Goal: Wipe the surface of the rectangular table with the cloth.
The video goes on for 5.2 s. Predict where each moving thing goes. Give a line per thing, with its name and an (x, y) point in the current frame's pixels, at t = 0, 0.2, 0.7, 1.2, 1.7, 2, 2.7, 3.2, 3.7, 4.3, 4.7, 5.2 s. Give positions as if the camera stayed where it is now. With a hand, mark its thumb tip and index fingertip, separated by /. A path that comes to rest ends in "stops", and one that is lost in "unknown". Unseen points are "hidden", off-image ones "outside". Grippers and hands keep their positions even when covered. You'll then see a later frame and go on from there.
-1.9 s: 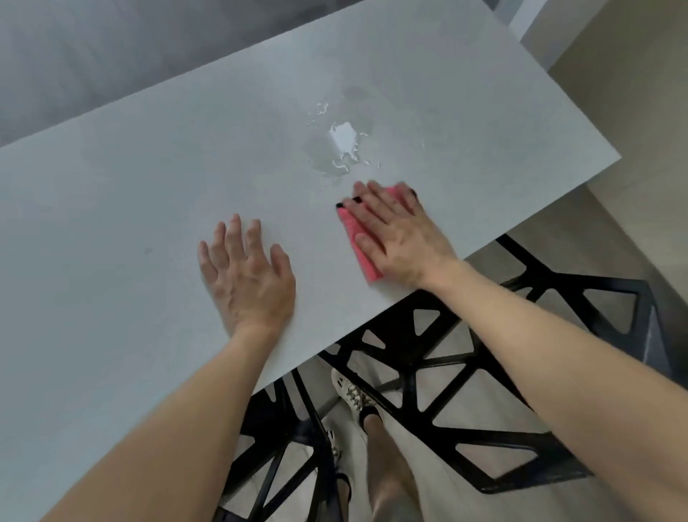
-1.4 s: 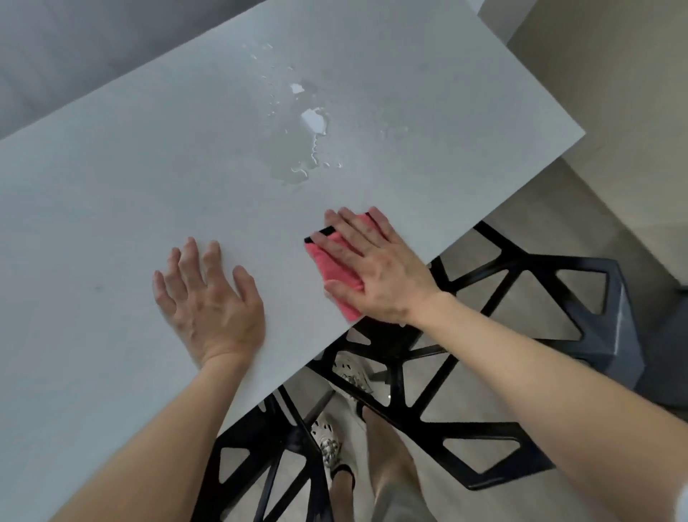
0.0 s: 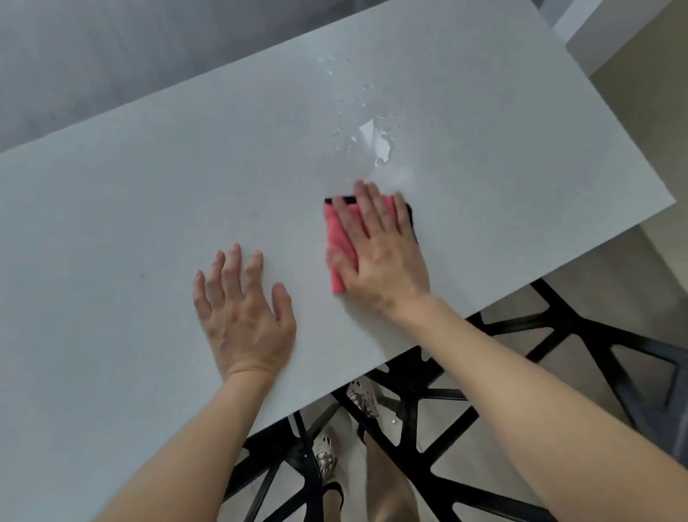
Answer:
pink cloth with black trim: (365, 239) (400, 214) (398, 161) (395, 198) (224, 273) (441, 200) (459, 228) (466, 271) (444, 268) (477, 231) (582, 188) (575, 186)
left hand: (272, 283)/(249, 256) (273, 282)/(248, 254) (272, 283)/(247, 254) (272, 282)/(248, 254) (177, 322)/(155, 294) (186, 324)/(163, 292) (205, 351)/(179, 310) (329, 345)/(304, 299) (415, 331)/(398, 221) (436, 334)/(434, 221) (493, 306)/(448, 211) (484, 305)/(444, 204)
right hand: (332, 242)/(343, 191) (376, 225)/(369, 178) (371, 171)/(368, 124) (372, 211)/(364, 164) (189, 291)/(180, 243) (419, 194)/(439, 154) (434, 219)/(464, 185) (435, 271)/(441, 221) (423, 282)/(414, 233) (457, 250)/(446, 202) (556, 184)/(569, 145) (553, 185)/(566, 144)

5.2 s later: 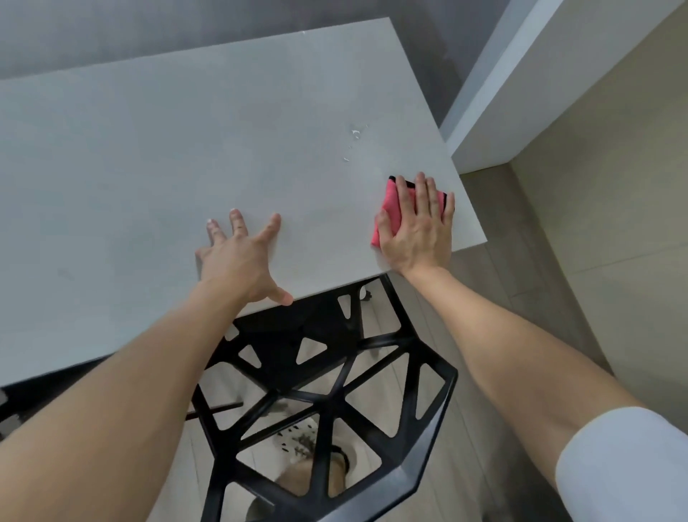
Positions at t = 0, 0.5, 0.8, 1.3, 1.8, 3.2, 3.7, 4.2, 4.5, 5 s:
pink cloth with black trim: (409, 213) (389, 225) (402, 189) (392, 209) (391, 232) (299, 115) (158, 110) (302, 103) (168, 93) (230, 72)
left hand: (299, 301)/(279, 205) (312, 217)/(277, 204) (321, 205)/(293, 186) (315, 208)/(290, 189) (314, 208)/(283, 189) (224, 246)/(165, 150) (222, 248)/(166, 152) (223, 245)/(160, 147) (219, 249)/(158, 149) (217, 247)/(157, 151)
right hand: (386, 208)/(407, 176) (368, 239)/(358, 199) (396, 208)/(364, 183) (391, 223)/(355, 205) (386, 256)/(357, 224) (276, 116)/(282, 85) (127, 111)/(128, 79) (304, 116)/(294, 84) (167, 113)/(151, 86) (229, 93)/(216, 67)

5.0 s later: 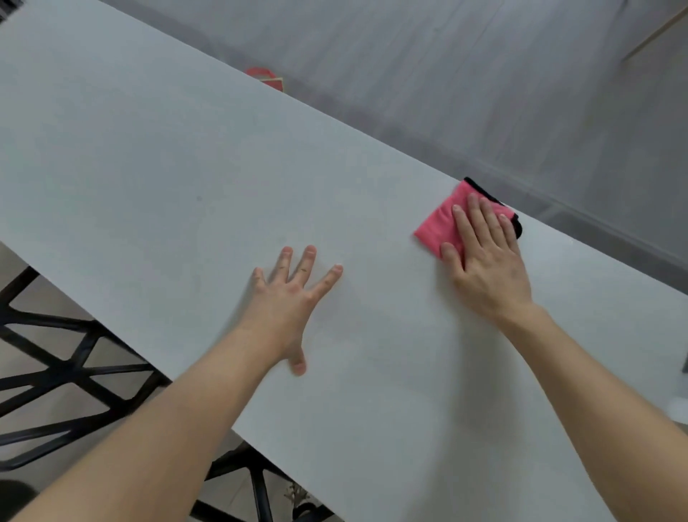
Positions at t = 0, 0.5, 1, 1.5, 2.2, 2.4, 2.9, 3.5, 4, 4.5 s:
pink cloth with black trim: (466, 224) (326, 147) (592, 305) (516, 247) (644, 328) (615, 393) (624, 386) outside (523, 445) (388, 434)
left hand: (306, 367)/(339, 252) (306, 369)/(344, 251) (316, 372)/(343, 255) (463, 421)/(513, 311) (462, 423)/(546, 324) (464, 425)/(550, 324) (462, 433)/(543, 328) (332, 472)/(341, 459) (324, 445)/(349, 381) (319, 426)/(326, 327)
right hand: (446, 243)/(458, 206) (311, 165)/(320, 131) (566, 321)/(590, 281) (496, 264)/(511, 223) (613, 340)/(641, 300) (591, 413)/(605, 362) (592, 395)/(613, 353) outside/(439, 492) (490, 458)/(519, 408) (365, 471)/(365, 414)

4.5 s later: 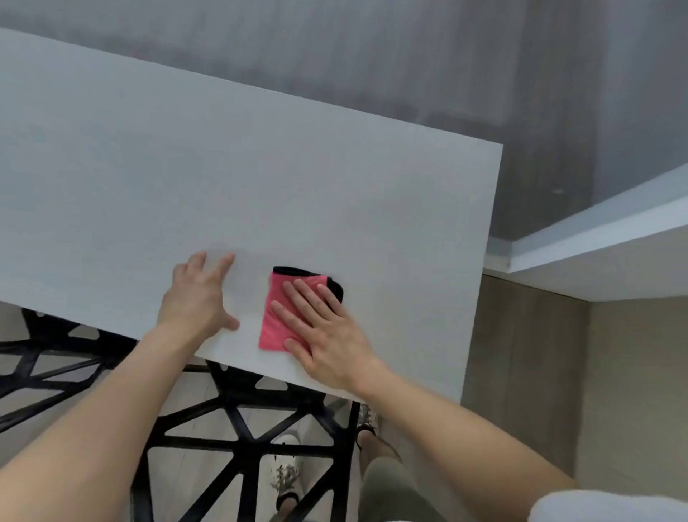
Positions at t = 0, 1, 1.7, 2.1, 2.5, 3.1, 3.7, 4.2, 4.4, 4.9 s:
pink cloth with black trim: (298, 310) (416, 163) (276, 136) (184, 152) (39, 211) (389, 184) (236, 313) (448, 330) (459, 304) (478, 188)
left hand: (243, 325)/(227, 247) (211, 278)/(205, 247) (105, 246)/(103, 221) (62, 257)/(61, 238) (3, 292)/outside (155, 271)/(154, 251) (137, 323)/(129, 324) (378, 316)/(375, 269) (408, 305)/(432, 221) (411, 293)/(453, 197)
right hand: (285, 341)/(275, 302) (387, 161)/(420, 134) (244, 136)/(280, 112) (166, 167)/(174, 130) (12, 234)/(18, 203) (363, 182)/(398, 164) (212, 331)/(216, 289) (431, 336)/(485, 318) (455, 305)/(482, 298) (472, 193)/(504, 175)

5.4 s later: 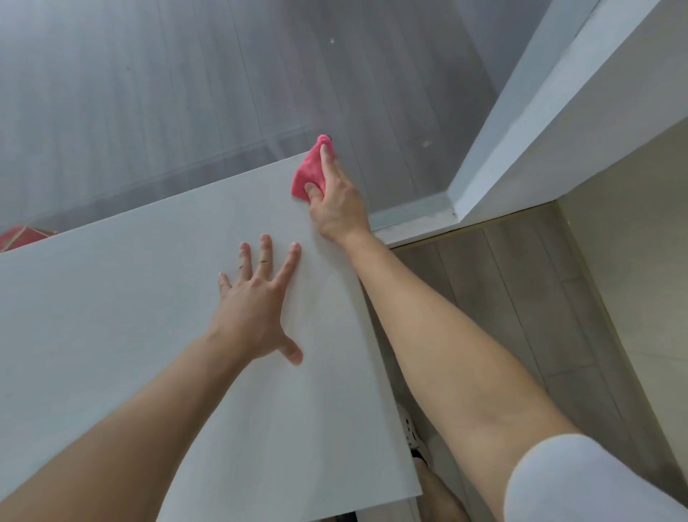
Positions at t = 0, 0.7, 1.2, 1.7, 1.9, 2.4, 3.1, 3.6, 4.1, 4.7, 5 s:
pink cloth with black trim: (314, 170) (338, 247) (331, 231) (317, 184) (359, 322) (334, 237) (346, 269) (335, 242) (394, 418) (413, 454) (352, 306)
left hand: (307, 361)/(293, 234) (308, 362)/(292, 233) (307, 362)/(293, 234) (305, 363)/(294, 236) (307, 364)/(294, 235) (345, 379)/(301, 306) (355, 427)/(306, 309) (357, 427)/(305, 310) (348, 444)/(317, 338) (322, 483)/(322, 379) (321, 475)/(323, 375)
right hand: (309, 183)/(326, 141) (333, 259)/(351, 215) (330, 239)/(347, 199) (317, 194)/(335, 160) (359, 334)/(374, 288) (333, 247)/(350, 209) (345, 281)/(360, 241) (334, 254)/(349, 220) (388, 429)/(400, 383) (407, 461)/(408, 422) (346, 318)/(375, 279)

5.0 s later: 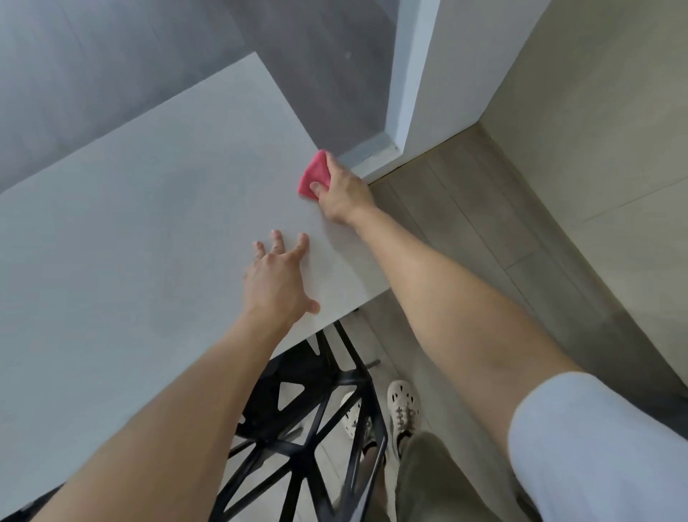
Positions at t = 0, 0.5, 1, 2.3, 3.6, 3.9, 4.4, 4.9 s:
pink cloth with black trim: (315, 176) (428, 319) (422, 365) (319, 329) (318, 326) (356, 301) (327, 322) (326, 324)
left hand: (320, 306)/(302, 225) (319, 311)/(303, 227) (309, 321)/(311, 284) (259, 339)/(281, 311) (248, 333)/(274, 308) stops
right hand: (312, 183)/(329, 152) (428, 313)/(418, 295) (418, 370)/(415, 337) (311, 332)/(349, 319) (298, 334)/(325, 311) (344, 311)/(377, 294) (315, 328)/(347, 311) (313, 328)/(346, 311)

